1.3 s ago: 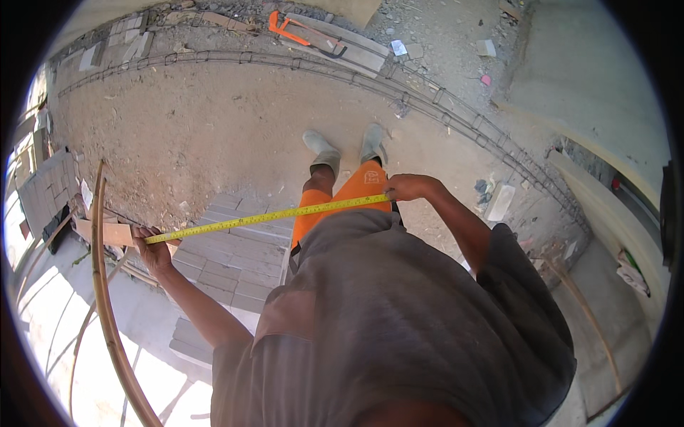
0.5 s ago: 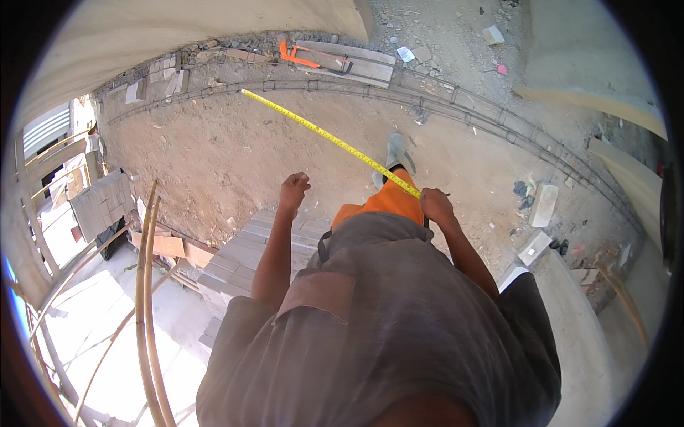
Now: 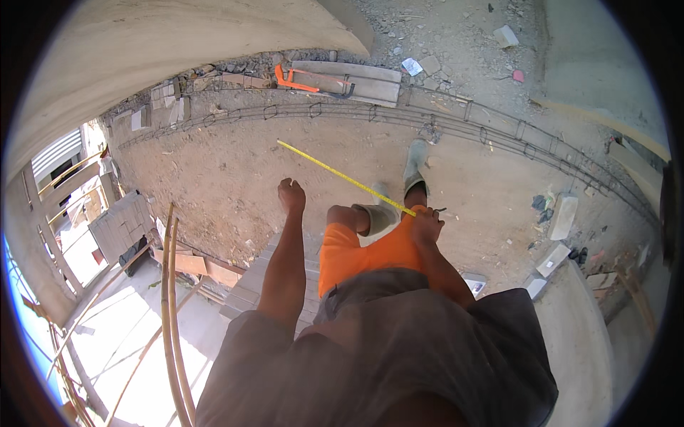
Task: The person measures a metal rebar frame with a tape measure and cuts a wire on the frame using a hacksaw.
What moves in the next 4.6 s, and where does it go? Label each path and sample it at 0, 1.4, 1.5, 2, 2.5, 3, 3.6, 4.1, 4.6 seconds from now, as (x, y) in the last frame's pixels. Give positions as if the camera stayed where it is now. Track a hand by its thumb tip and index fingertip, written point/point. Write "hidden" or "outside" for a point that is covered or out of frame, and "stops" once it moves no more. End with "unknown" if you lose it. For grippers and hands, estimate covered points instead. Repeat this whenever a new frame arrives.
tape measure with yellow blade: (419, 217) (416, 207) (424, 214) (466, 238) (479, 271) (501, 280) (528, 280) (541, 256) (534, 194)
orange hacksaw: (310, 83) (276, 84) (279, 92) (368, 144) (497, 210) (549, 237) (559, 227) stops
left hand: (298, 180)/(294, 179) (262, 94)/(247, 83) (248, 107)/(229, 100) (334, 187)/(328, 176) (487, 219)/(485, 205) (554, 235)/(554, 227) (569, 265)/(570, 258) (513, 229)/(510, 233) (460, 163)/(461, 163)
right hand: (419, 220)/(422, 215) (414, 211)/(416, 204) (422, 217)/(422, 209) (466, 239)/(468, 235) (482, 271)/(482, 269) (503, 280)/(501, 277) (528, 278)/(526, 276) (541, 255)/(540, 254) (532, 194)/(533, 194)

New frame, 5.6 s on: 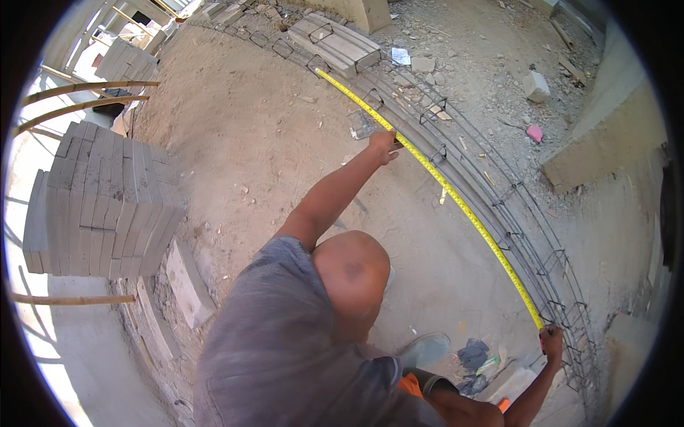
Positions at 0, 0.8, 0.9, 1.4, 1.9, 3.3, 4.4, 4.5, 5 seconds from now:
tape measure with yellow blade: (547, 333) (557, 323) (554, 323) (555, 321) (554, 320) (544, 304) (549, 380) (546, 404) hidden
left hand: (396, 132)/(399, 134) (387, 126)/(389, 127) (396, 128)/(397, 128) (387, 134)/(390, 135) (370, 123)/(377, 125) (540, 300)/(542, 297) (538, 299)/(540, 299) (538, 300)/(539, 300) (537, 296)/(542, 294)
right hand: (543, 332)/(543, 336) (550, 322)/(550, 326) (551, 324)/(550, 330) (553, 322)/(552, 327) (546, 314)/(552, 301) (548, 310)/(548, 307) (548, 373)/(553, 368) (543, 397)/(546, 394) outside

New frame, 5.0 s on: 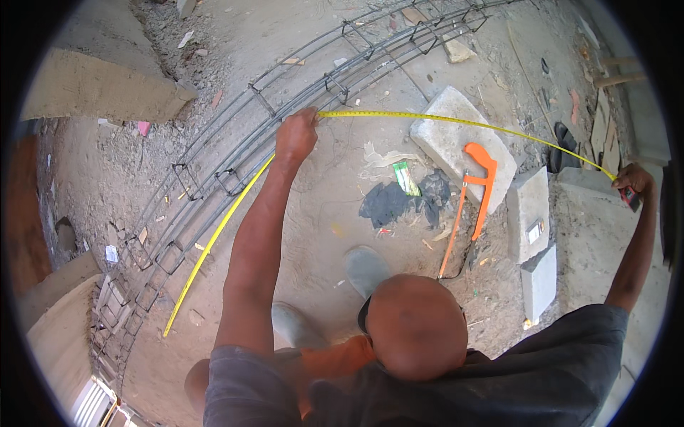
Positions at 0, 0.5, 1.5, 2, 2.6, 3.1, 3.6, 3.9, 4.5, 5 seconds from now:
tape measure with yellow blade: (628, 194) (559, 154) (536, 118) (521, 105) (525, 92) (523, 92) (524, 93) (525, 93) (523, 94) (553, 160)
left hand: (315, 119)/(316, 108) (311, 114)/(311, 114) (307, 117)/(309, 117) (307, 117)/(307, 112) (306, 119)/(306, 113) (305, 119)/(305, 114) (304, 119)/(305, 115) (306, 118)/(306, 114) (304, 119)/(304, 115) (314, 168)/(319, 123)
right hand: (616, 185)/(619, 187) (527, 124)/(528, 130) (511, 91)/(510, 89) (497, 87)/(497, 86) (500, 73)/(498, 73) (500, 74)/(498, 74) (499, 74)/(498, 74) (500, 74)/(498, 74) (499, 74)/(497, 74) (515, 142)/(514, 150)

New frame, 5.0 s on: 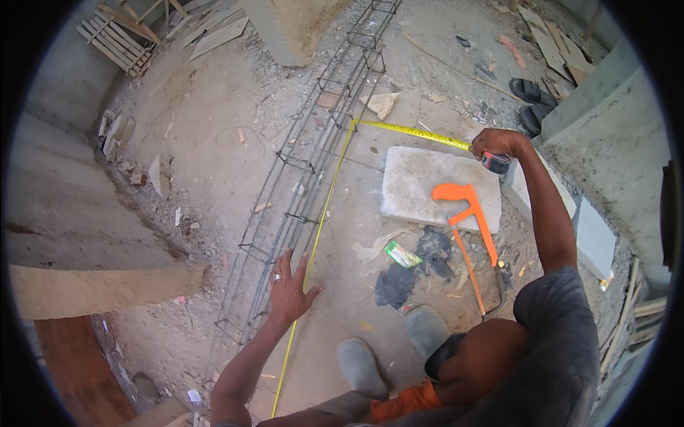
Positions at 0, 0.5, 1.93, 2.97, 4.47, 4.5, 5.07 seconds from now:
tape measure with yellow blade: (495, 161) (559, 186) (432, 283) (424, 283) stops
long rebar cage: (297, 222) (297, 222) (297, 222) (286, 336) (293, 288) (294, 287) (290, 282)
left hand: (320, 288)/(302, 253) (319, 295)/(305, 267) (288, 297)/(259, 270) (289, 336)/(279, 330) (292, 329)/(266, 304) (294, 327)/(268, 302) (292, 311)/(273, 288)
right hand: (473, 152)/(479, 158) (541, 192)/(534, 186) (417, 277)/(420, 265) unknown

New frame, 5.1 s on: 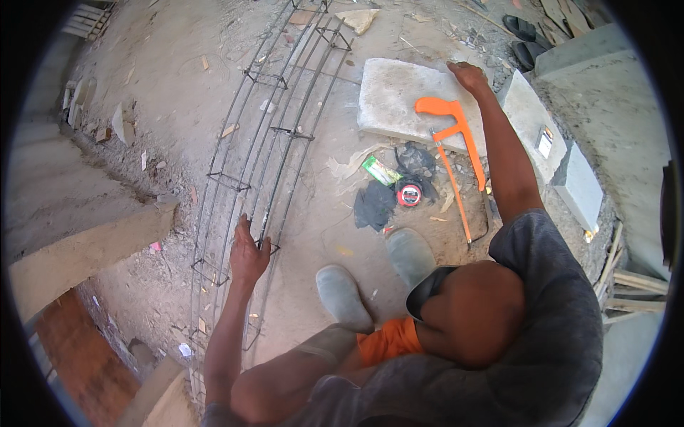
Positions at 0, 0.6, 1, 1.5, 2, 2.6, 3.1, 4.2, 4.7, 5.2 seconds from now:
orange hacksaw: (461, 165) (461, 165) (461, 165) (404, 215) (505, 149) (496, 114) (459, 147) (473, 98) (472, 124) (472, 124)
long rebar cage: (263, 208) (258, 215) (274, 229) (282, 219) (290, 213) (284, 217) (291, 176) stops
wide white concrete block: (419, 102) (396, 124) (365, 149) stops
small cigarette pack: (545, 142) (545, 142) (545, 142) (545, 142) (545, 142) (545, 142) (545, 142) (545, 142) (551, 138) (572, 157)
left hand: (267, 239)/(245, 216) (254, 255)/(243, 225) (267, 258)/(255, 226) (275, 252)/(257, 226) (290, 255)/(255, 225) (284, 230)/(252, 200) (317, 238)/(317, 206) (431, 132)/(420, 113) (431, 132)/(423, 113) (432, 135)/(424, 118)
right hand: (447, 69)/(458, 66) (416, 96)/(424, 87) (384, 117)/(389, 102) (372, 188)/(367, 181) (549, 150)/(539, 122) (559, 132)/(564, 127) (508, 184)/(507, 184) (489, 156)/(487, 161) (548, 145)/(562, 147) (507, 79)/(528, 81)

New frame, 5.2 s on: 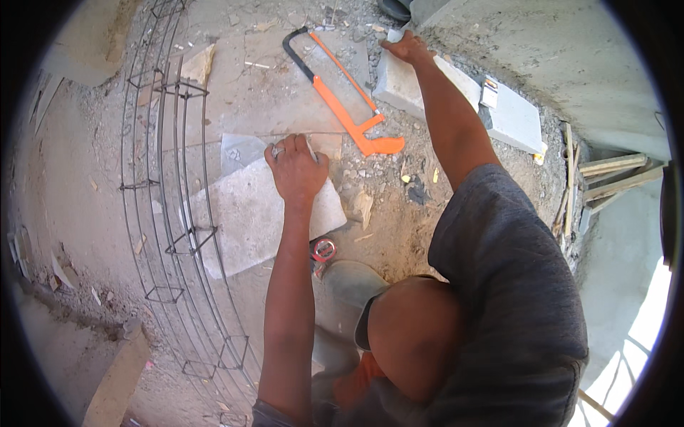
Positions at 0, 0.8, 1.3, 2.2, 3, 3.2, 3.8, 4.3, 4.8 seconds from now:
long rebar cage: (201, 272) (201, 272) (201, 272) (201, 272) (201, 272) (201, 272) (233, 346) (222, 320) (227, 315)
narrow white concrete block: (417, 83) (450, 169) (456, 200) (464, 219) hidden hidden hidden hidden hidden
left hand: (318, 154)/(303, 140) (314, 153)/(299, 138) (319, 153)/(304, 140) (317, 150)/(298, 136) outside outside (251, 355)/(217, 364) (226, 337)/(201, 331) (224, 335)/(201, 329)
right hand: (384, 43)/(410, 33) (430, 226)/(427, 206) (431, 151)/(439, 128) (436, 212)/(440, 207) (424, 208)/(424, 195) (419, 202)/(417, 186) (384, 182)/(374, 148) (285, 164)/(277, 126) (277, 175)/(265, 139)

